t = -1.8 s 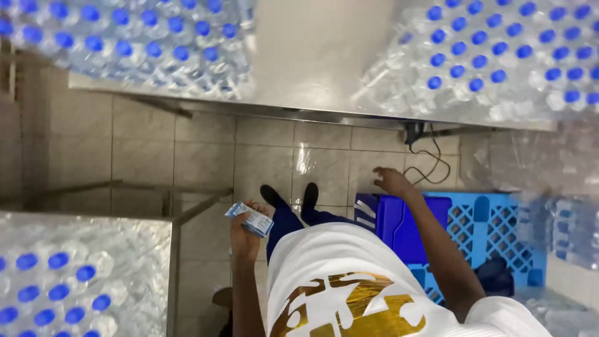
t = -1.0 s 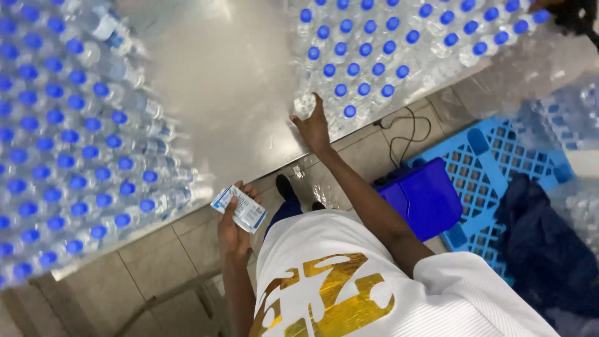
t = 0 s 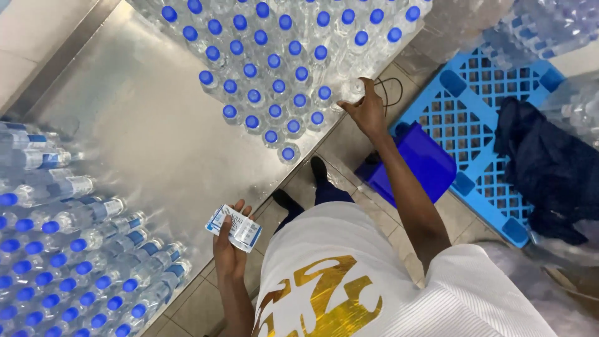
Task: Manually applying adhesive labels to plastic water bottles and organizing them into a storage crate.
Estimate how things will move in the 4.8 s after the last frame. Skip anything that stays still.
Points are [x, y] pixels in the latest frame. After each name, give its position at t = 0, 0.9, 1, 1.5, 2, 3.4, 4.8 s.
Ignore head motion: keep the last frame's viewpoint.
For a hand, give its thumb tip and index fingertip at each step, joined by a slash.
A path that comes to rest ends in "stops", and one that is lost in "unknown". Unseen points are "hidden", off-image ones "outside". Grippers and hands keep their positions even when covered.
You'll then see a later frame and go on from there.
stack of blue and white labels: [234, 227] [265, 206] [262, 209] [255, 228] [199, 253] [184, 257] [180, 256]
clear bottle with no blue cap showing: [351, 91] [346, 77] [346, 77] [346, 77] hidden hidden hidden
clear water bottle with blue cap: hidden [355, 50] [353, 51] [365, 61] [425, 104] [169, 163] [165, 191]
clear water bottle with blue cap: hidden hidden hidden hidden [444, 121] hidden [197, 143]
left hand: [228, 219]/[230, 205] [261, 195]/[258, 189] [257, 199]/[251, 191] [250, 217]/[255, 206] [191, 246]/[194, 233] [172, 249]/[182, 238] [170, 246]/[178, 241]
right hand: [340, 103]/[359, 83] [354, 57]/[361, 32] [354, 55]/[358, 31] [365, 54]/[384, 44] [424, 96]/[428, 103] [167, 174]/[155, 151] [164, 181]/[164, 180]

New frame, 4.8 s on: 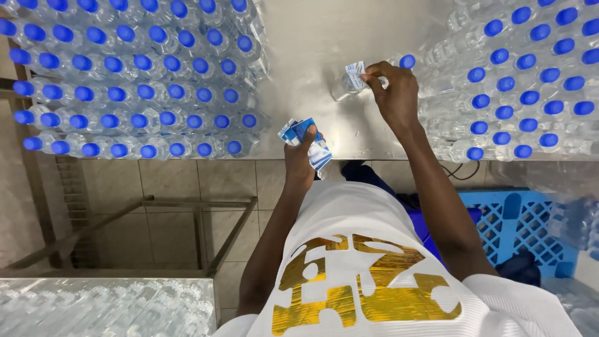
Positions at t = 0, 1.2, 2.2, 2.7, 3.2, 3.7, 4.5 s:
stack of blue and white labels: [306, 143] [293, 150] [279, 164] [301, 150] [312, 136] stops
clear water bottle with blue cap: [354, 83] [347, 87] [260, 90] stops
clear water bottle with blue cap: [397, 68] [397, 68] [397, 68] [391, 73] [343, 94] stops
blue and white bottle label: [357, 75] [340, 89] [258, 98] hidden hidden hidden hidden
blue and white bottle label: hidden hidden hidden hidden hidden [346, 116] [342, 130]
left hand: [313, 128]/[312, 129] [298, 133]/[298, 135] [283, 149]/[284, 148] [310, 139]/[306, 137] [321, 122]/[317, 122] [320, 121]/[317, 119] [337, 140]/[327, 129]
right hand: [365, 75]/[366, 75] [328, 102]/[344, 74] [260, 102]/[265, 68] [375, 79]/[435, 46] [334, 106]/[357, 71] [351, 121]/[357, 119] [345, 138]/[361, 94]

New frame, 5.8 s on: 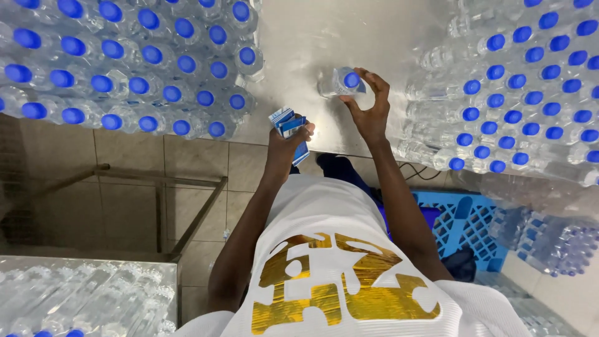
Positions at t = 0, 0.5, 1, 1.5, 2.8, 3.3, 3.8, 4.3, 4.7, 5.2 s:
stack of blue and white labels: [291, 133] [282, 141] [274, 144] [280, 141] [361, 130] [391, 140] [380, 143] [317, 132] [285, 134] [286, 129]
clear water bottle with blue cap: [339, 82] [339, 82] [341, 83] [336, 70] hidden hidden hidden hidden hidden hidden
clear water bottle with blue cap: hidden hidden hidden hidden hidden hidden [580, 202] [481, 127] [371, 44] [378, 25]
clear water bottle with blue cap: hidden hidden hidden hidden hidden hidden [537, 211] [457, 148] [364, 76] [359, 69]
blue and white bottle label: [348, 83] [338, 83] [337, 85] [332, 74] hidden hidden hidden hidden hidden hidden
left hand: [310, 128]/[306, 120] [298, 135]/[293, 129] [292, 137]/[288, 134] [288, 131]/[291, 127] [374, 119]/[370, 117] [404, 126]/[398, 123] [394, 131]/[383, 126] [330, 123]/[331, 122] [299, 125]/[304, 125] [299, 118]/[302, 118]
right hand: [340, 95]/[368, 74] [328, 97]/[349, 71] [324, 97]/[342, 75] [329, 83]/[353, 57] outside [569, 180]/[596, 184] [593, 210]/outside unknown

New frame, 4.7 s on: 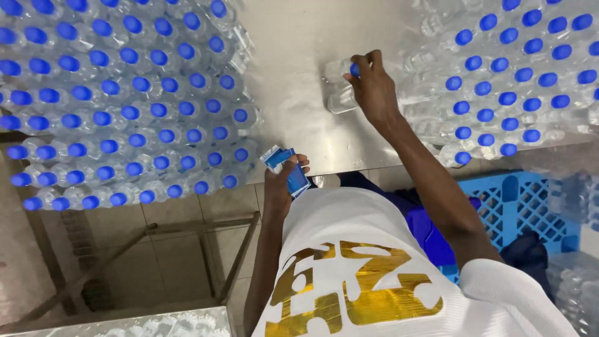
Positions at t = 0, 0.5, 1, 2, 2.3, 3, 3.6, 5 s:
stack of blue and white labels: [285, 169] [286, 164] [303, 156] [337, 150] [317, 155] [285, 168] [269, 189] [313, 162]
clear water bottle with blue cap: [342, 71] [346, 52] stops
clear water bottle with blue cap: hidden hidden hidden [544, 128] [594, 142] [492, 19] outside [379, 6]
clear water bottle with blue cap: hidden hidden hidden hidden [556, 160] [480, 73] [387, 39] [385, 41]
left hand: [296, 159]/[301, 157] [295, 152]/[299, 151] [311, 145]/[308, 143] [345, 136]/[339, 132] [324, 141]/[321, 139] [292, 157]/[295, 154] [273, 176]/[270, 171] [315, 144]/[323, 143]
right hand: [348, 75]/[356, 62] [338, 62]/[355, 29] [386, 65]/[415, 36] [598, 119]/outside outside [524, 5]/outside outside [346, 139]/[337, 143]

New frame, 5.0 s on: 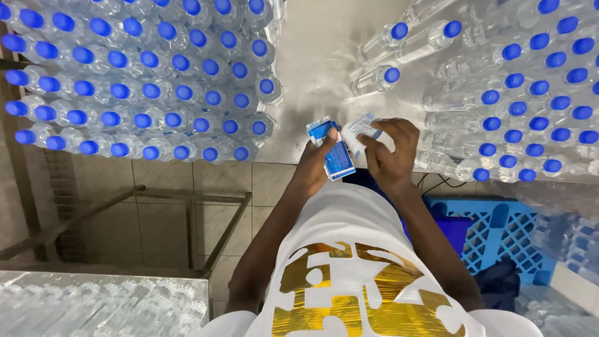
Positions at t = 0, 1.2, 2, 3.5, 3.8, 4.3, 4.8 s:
stack of blue and white labels: [330, 149] [319, 146] [316, 148] [289, 164] [292, 170] [300, 152] [325, 145]
clear water bottle with blue cap: [382, 42] [382, 42] [382, 42] [382, 42] [382, 42] [382, 42] [371, 70]
clear water bottle with blue cap: [374, 81] [374, 81] [375, 79] [330, 21] outside hidden hidden
blue and white bottle label: [363, 134] [398, 75] [381, 77] [326, 25] hidden hidden hidden
left hand: [337, 131]/[344, 132] [336, 136]/[333, 133] [333, 139]/[331, 138] [302, 153]/[296, 154] [298, 154]/[297, 155] [307, 146]/[309, 133] [339, 139]/[340, 136]
right hand: [371, 131]/[362, 134] [395, 68]/[408, 54] [370, 89]/[408, 57] [320, 31]/[340, 1] outside [340, 12]/outside [370, 80]/[380, 41]

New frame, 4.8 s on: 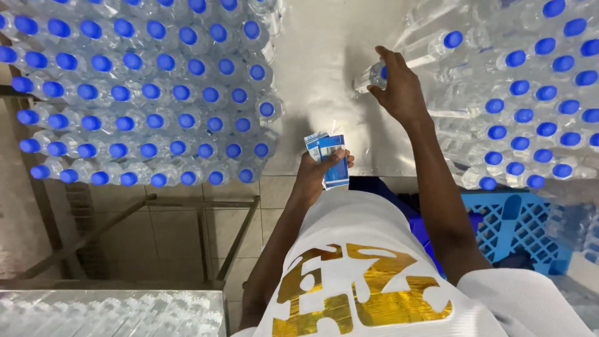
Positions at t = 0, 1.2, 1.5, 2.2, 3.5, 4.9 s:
stack of blue and white labels: [328, 158] [321, 154] [324, 153] [310, 158] [305, 169] [295, 176]
blue and white bottle label: hidden [352, 148] [359, 138] [393, 75] [373, 83] hidden
left hand: [343, 153]/[343, 148] [344, 147]/[338, 139] [347, 147]/[340, 142] [325, 146]/[323, 145] [318, 155]/[316, 155] [289, 168]/[297, 157]
right hand: [372, 87]/[381, 49] [378, 149]/[373, 137] [368, 137]/[379, 120] [402, 73]/[405, 73] [356, 95]/[380, 75] outside

